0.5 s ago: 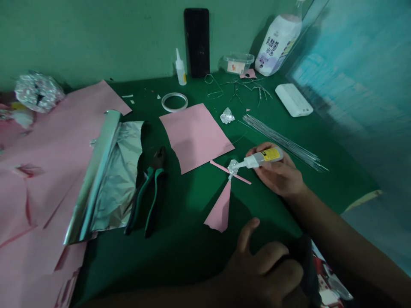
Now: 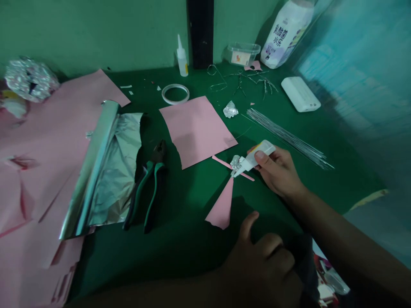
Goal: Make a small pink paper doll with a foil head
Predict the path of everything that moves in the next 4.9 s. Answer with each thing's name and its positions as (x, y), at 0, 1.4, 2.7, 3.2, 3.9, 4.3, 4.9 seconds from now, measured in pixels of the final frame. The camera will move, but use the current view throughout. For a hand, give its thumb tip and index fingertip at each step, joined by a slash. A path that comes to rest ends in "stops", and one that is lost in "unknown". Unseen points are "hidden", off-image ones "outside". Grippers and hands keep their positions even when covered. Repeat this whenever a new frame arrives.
clear glue bottle with yellow label: (256, 156) (253, 157) (276, 138) (290, 135) (268, 149) (250, 154) (250, 155)
left hand: (298, 276)/(286, 280) (292, 271)/(285, 275) (291, 259)/(279, 268) (288, 259)/(276, 267) (292, 265)/(277, 269) (294, 270)/(279, 268) (289, 269)/(279, 270)
right hand: (257, 152)/(253, 157) (252, 151)/(255, 157) (284, 136)/(278, 128) (276, 143)/(280, 132) (273, 151)/(265, 139) (254, 150)/(249, 153) (251, 150)/(250, 157)

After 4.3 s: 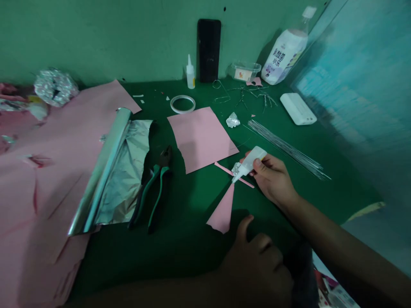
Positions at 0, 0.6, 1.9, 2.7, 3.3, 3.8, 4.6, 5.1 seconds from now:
clear glue bottle with yellow label: (250, 162) (250, 162) (251, 164) (250, 163) (250, 162) (250, 162) (273, 152) (254, 166)
left hand: (292, 277)/(278, 276) (288, 277)/(278, 278) (291, 284)/(278, 279) (290, 284)/(278, 280) (290, 285)/(278, 280) (288, 284)/(278, 281) (288, 287)/(276, 280) (289, 288)/(278, 279)
right hand: (254, 158)/(249, 161) (251, 158)/(250, 164) (250, 158)/(250, 161) (249, 158)/(252, 162) (248, 157)/(250, 161) (248, 156)/(251, 161) (304, 120)/(277, 136) (273, 124)/(270, 155)

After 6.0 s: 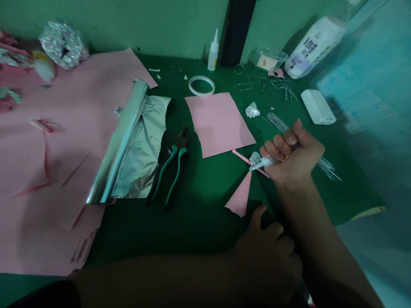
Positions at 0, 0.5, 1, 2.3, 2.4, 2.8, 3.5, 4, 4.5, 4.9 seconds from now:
clear glue bottle with yellow label: (275, 157) (273, 158) (273, 158) (311, 133) (310, 128) (329, 121) (291, 143) (335, 145) stops
pink paper doll with foil head: (245, 185) (245, 185) (245, 185) (245, 185) (245, 185) (245, 185) (254, 179) (313, 179) (343, 192) (351, 195)
left hand: (297, 270)/(286, 265) (297, 270)/(286, 265) (298, 271)/(285, 265) (295, 267)/(281, 264) (295, 266)/(281, 261) (293, 229)/(282, 232) (254, 183)/(239, 185) (299, 181)/(276, 180) (334, 218)/(312, 188) (319, 203)/(322, 189)
right hand: (295, 119)/(294, 145) (289, 122)/(290, 145) (286, 123)/(290, 144) (336, 121)/(342, 124) (333, 118)/(332, 124) (331, 118)/(325, 131) (279, 147)/(294, 139) outside/(350, 135) outside/(407, 150) outside

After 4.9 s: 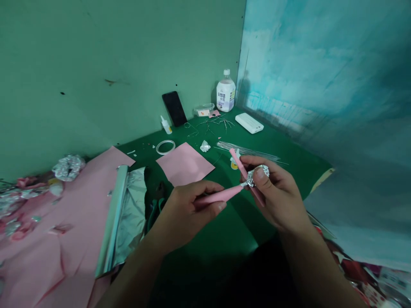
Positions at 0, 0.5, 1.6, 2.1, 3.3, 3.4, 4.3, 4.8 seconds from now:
clear glue bottle with yellow label: (234, 162) (234, 162) (234, 162) (234, 162) (234, 162) (234, 162) (232, 160) (215, 93)
pink paper doll with foil head: (232, 192) (230, 194) (230, 178) (226, 185) (213, 202) (212, 206) (190, 170) (162, 154)
left hand: (224, 203)/(226, 193) (225, 196)/(226, 201) (205, 173)/(221, 175) (227, 203)/(229, 176) (197, 177)/(195, 152) (198, 178)/(201, 161) (167, 163)/(170, 163) (148, 163)/(150, 163)
right hand: (254, 168)/(244, 160) (251, 172)/(244, 161) (231, 162)/(230, 165) (220, 167)/(218, 172) (208, 199)/(217, 158) (206, 204)/(216, 157) (230, 164)/(233, 160) (222, 100)/(226, 84)

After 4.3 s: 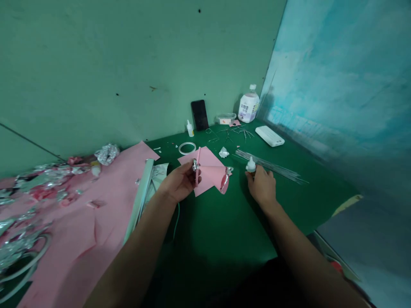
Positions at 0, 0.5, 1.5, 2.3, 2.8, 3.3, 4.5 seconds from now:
clear glue bottle with yellow label: (251, 168) (262, 111) (230, 102) (229, 94) (219, 104) stops
pink paper doll with foil head: (211, 171) (188, 153) (199, 164) (199, 161) (205, 160) stops
left hand: (192, 161)/(196, 162) (176, 159)/(179, 159) (186, 168)/(188, 168) (188, 168)/(191, 167) stops
right hand: (247, 171)/(250, 169) (262, 114)/(267, 102) (220, 92)/(238, 101) (229, 85)/(227, 92) (218, 91)/(220, 105) (214, 94)/(218, 105) (213, 94)/(218, 105)

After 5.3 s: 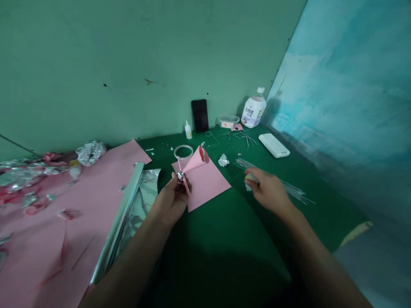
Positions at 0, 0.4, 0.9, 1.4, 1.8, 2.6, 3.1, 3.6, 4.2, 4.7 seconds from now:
clear glue bottle with yellow label: (250, 180) (269, 179) (310, 117) (248, 115) (234, 125) (236, 125) (239, 127) (241, 128) (248, 123) (249, 123)
pink paper doll with foil head: (192, 163) (193, 163) (199, 165) (206, 173) stops
left hand: (175, 175)/(178, 174) (177, 173)/(180, 172) (180, 174)/(183, 173) (185, 178)/(189, 176) (184, 177)/(188, 175) stops
right hand: (251, 177)/(248, 170) (259, 178)/(260, 169) (314, 123)/(320, 91) (262, 100)/(245, 105) (236, 115)/(228, 113) (235, 106)/(232, 122) (234, 107)/(235, 121) (236, 107)/(237, 120) (233, 109)/(243, 121) (232, 114)/(248, 119)

